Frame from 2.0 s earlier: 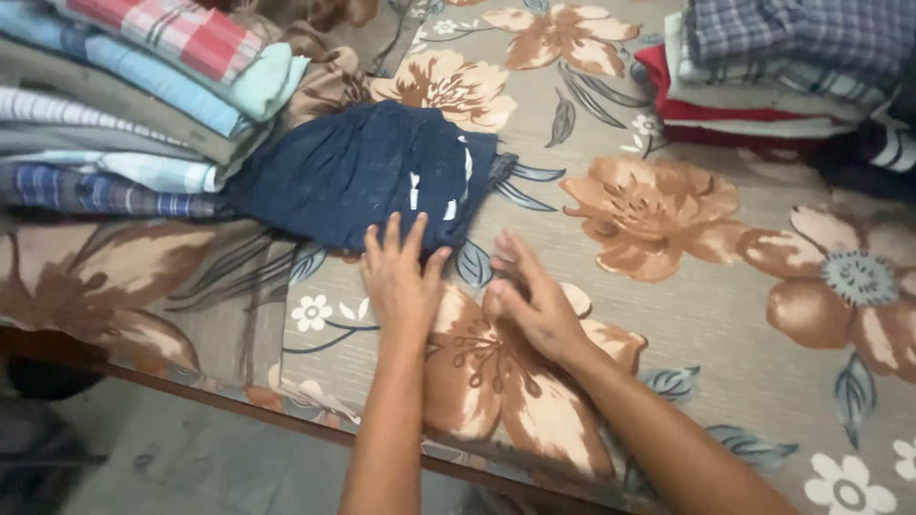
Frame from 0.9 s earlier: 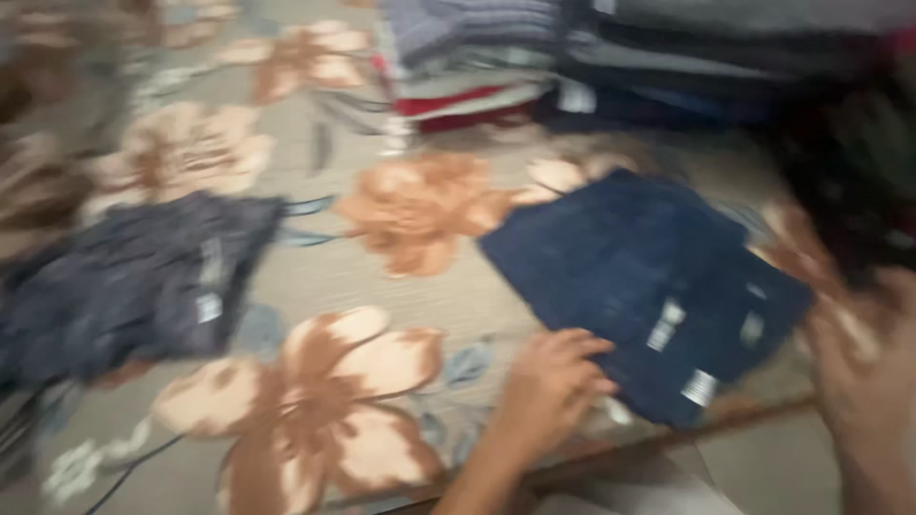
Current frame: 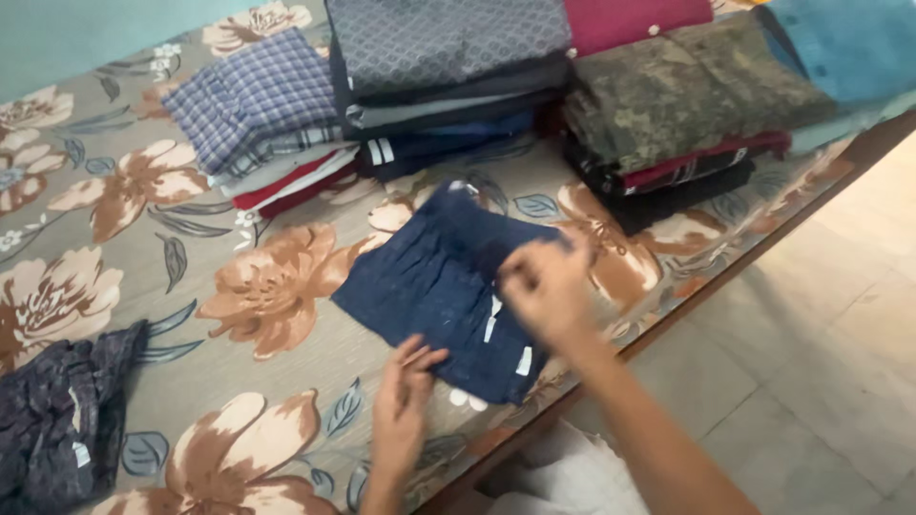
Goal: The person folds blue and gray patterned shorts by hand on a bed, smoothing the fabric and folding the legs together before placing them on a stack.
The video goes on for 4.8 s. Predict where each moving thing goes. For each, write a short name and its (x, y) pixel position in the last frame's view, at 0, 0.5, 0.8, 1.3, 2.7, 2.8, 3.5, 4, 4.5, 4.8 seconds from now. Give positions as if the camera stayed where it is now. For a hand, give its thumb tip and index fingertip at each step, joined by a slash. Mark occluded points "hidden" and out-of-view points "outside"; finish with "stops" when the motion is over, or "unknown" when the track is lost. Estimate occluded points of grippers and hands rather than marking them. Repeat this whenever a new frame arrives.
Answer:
navy blue patterned shorts: (447, 293) (407, 343) (408, 354) (377, 338) (374, 353) (381, 360) (404, 416) (416, 408) (366, 363) (378, 343)
left hand: (417, 373)/(414, 342) (288, 485)/(258, 423) (293, 494)/(232, 452) (206, 446)/(148, 400) (237, 399)/(227, 403) (272, 443)/(259, 441) outside outside (120, 411)/(118, 385) (277, 363)/(261, 347)
right hand: (510, 276)/(509, 272) (426, 359)/(426, 337) (470, 213)/(495, 178) (486, 197)/(501, 170) (407, 270)/(362, 235) (399, 279)/(350, 250) (566, 388)/(544, 343) (555, 387)/(545, 352) (503, 197)/(509, 192) (399, 299)/(393, 260)

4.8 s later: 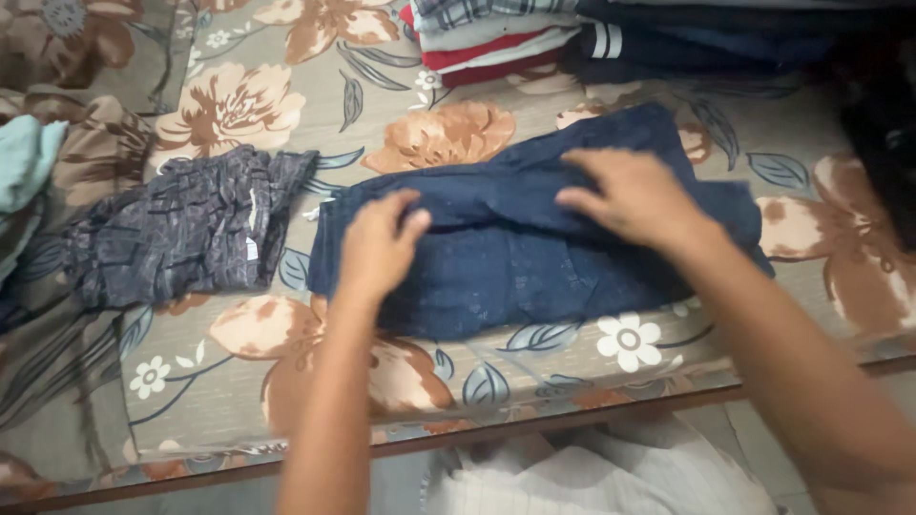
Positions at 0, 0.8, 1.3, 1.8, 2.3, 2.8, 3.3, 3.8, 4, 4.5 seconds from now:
navy blue patterned shorts: (522, 236) (530, 234) (528, 235) (532, 228) (504, 225) (504, 213) (508, 221) (493, 220) (495, 219) (497, 203)
left hand: (422, 218)/(410, 199) (386, 218)/(347, 182) (387, 217)/(360, 188) (388, 210)/(357, 181) (417, 280)/(383, 238) (385, 223)/(373, 204) (372, 215)/(351, 203) (376, 222)/(369, 207) (341, 233)/(317, 219) (332, 281)/(304, 263)
right hand: (564, 198)/(570, 155) (551, 201)/(576, 158) (560, 187)/(556, 149) (552, 264)/(536, 228) (515, 218)/(507, 205) (614, 240)/(607, 198) (624, 184)/(619, 152) (584, 186)/(611, 123) (633, 180)/(685, 147) (703, 243)/(721, 191)

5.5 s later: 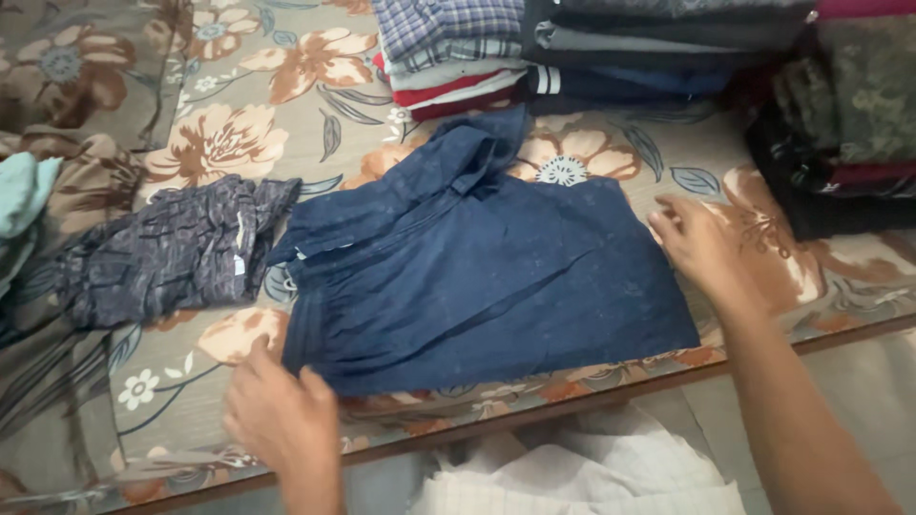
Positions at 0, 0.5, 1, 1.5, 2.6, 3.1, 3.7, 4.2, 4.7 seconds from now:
navy blue patterned shorts: (479, 272) (474, 254) (469, 286) (469, 278) (455, 276) (464, 278) (468, 266) (482, 276) (479, 274)
left hand: (307, 365)/(257, 336) (519, 375)/(520, 352) (434, 343)/(430, 320) (396, 312)/(382, 276) (393, 279)/(376, 271) (419, 294)/(384, 273) (410, 297)/(388, 265) (412, 285)/(381, 263) (400, 255)/(374, 250)
right hand: (648, 213)/(655, 193) (607, 171)/(627, 129) (592, 232)/(614, 193) (595, 280)/(600, 235) (460, 421)/(449, 402) (478, 380)/(469, 345) (497, 339)/(495, 296) (523, 152)/(531, 147) (703, 107)/(692, 101)

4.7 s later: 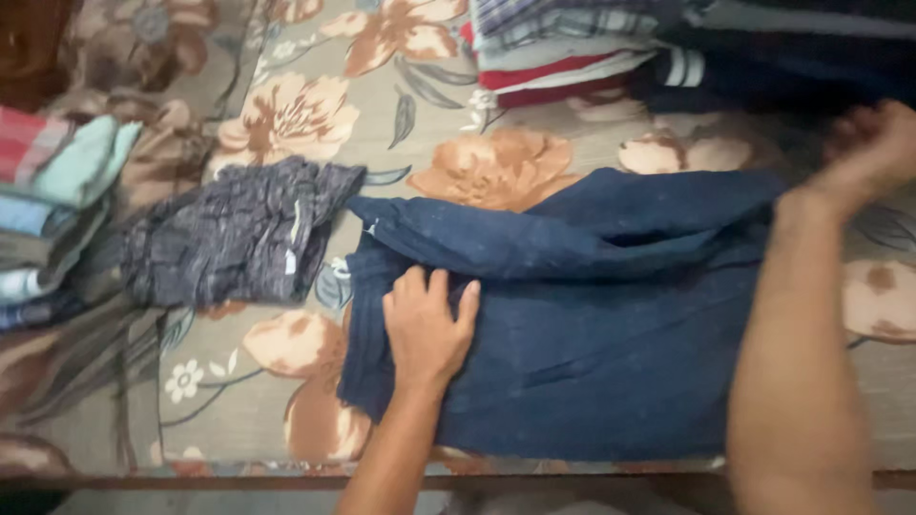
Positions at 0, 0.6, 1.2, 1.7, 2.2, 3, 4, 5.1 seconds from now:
navy blue patterned shorts: (565, 308) (575, 304) (550, 275) (552, 294) (552, 278) (551, 270) (549, 254) (556, 244)
left hand: (477, 284)/(447, 275) (453, 219)/(401, 211) (375, 159)/(376, 176) (424, 245)/(423, 198) (384, 169)/(376, 176) (523, 230)/(515, 194) (521, 239)/(526, 226) (548, 201)/(539, 182)
right hand: (899, 114)/(880, 104) (671, 222)/(677, 180) (691, 129)/(695, 121) (678, 208)/(655, 171) (757, 136)/(749, 115) (674, 147)/(685, 125) (738, 126)/(762, 88) (779, 96)/(834, 64)

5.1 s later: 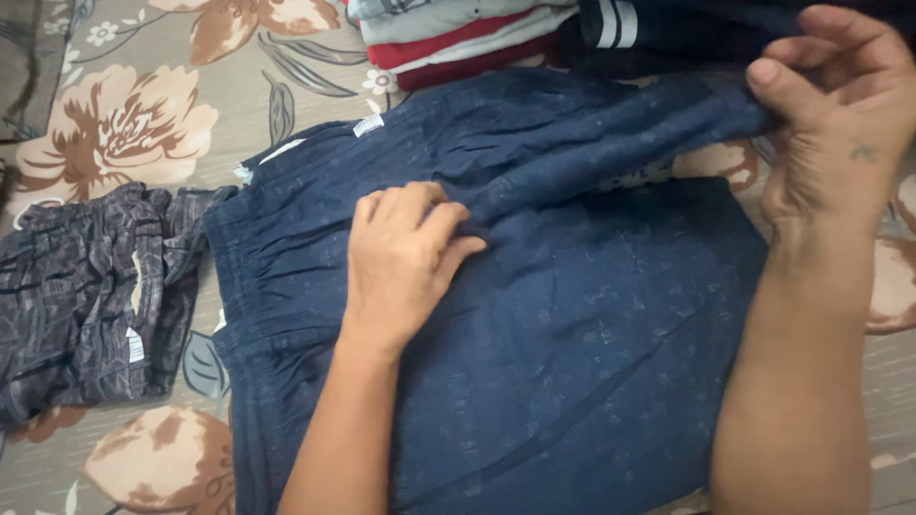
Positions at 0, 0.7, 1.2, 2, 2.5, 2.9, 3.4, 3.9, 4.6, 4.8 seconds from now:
navy blue patterned shorts: (494, 293) (507, 309) (480, 310) (483, 310) (482, 307) (496, 313) (497, 316) (482, 298) (471, 332) (487, 328)
left hand: (474, 243)/(459, 219) (511, 295)/(512, 293) (533, 307)/(541, 295) (335, 215)/(311, 179) (233, 224)/(195, 209) (268, 239)/(249, 237) (268, 237)/(218, 231) (207, 208)/(149, 220) outside/(321, 473) outside
right hand: (748, 70)/(813, 23) (501, 256)/(480, 222) (626, 110)/(651, 98) (532, 183)/(525, 145) (498, 198)/(493, 148) (421, 282)/(391, 246) (427, 268)/(407, 219) (473, 189)/(458, 151) (756, 483)/(718, 365) (815, 496)/(764, 416)

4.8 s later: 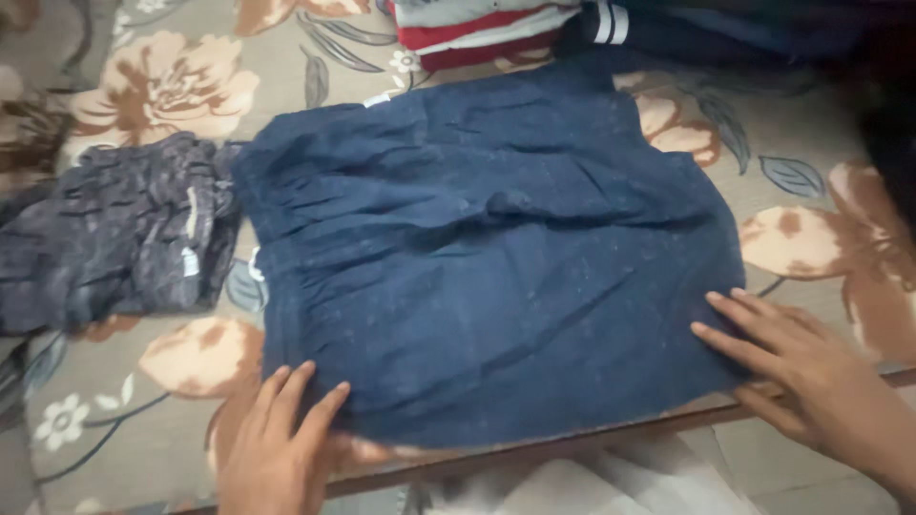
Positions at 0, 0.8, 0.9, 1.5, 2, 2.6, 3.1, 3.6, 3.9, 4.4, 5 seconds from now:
navy blue patterned shorts: (494, 257) (494, 292) (492, 291) (488, 316) (484, 314) (484, 317) (482, 289) (479, 306) (487, 311) (477, 300) (469, 325)
left hand: (343, 439)/(338, 391) (507, 474)/(487, 419) (552, 436)/(552, 399) outside (442, 305)/(407, 244) (549, 223)/(506, 170) (628, 290)/(615, 252) (575, 206)/(573, 203) (438, 190)/(418, 168) (452, 220)/(402, 158) (447, 216)/(388, 158)
right hand: (737, 394)/(702, 330) (714, 319)/(711, 280) (684, 275)/(677, 238) (713, 290)/(692, 256) (609, 200)/(604, 157) (570, 144)/(560, 111) (613, 120)/(631, 100) (593, 117)/(599, 103) (520, 179)/(511, 137) (512, 195)/(508, 144) (560, 288)/(557, 217)

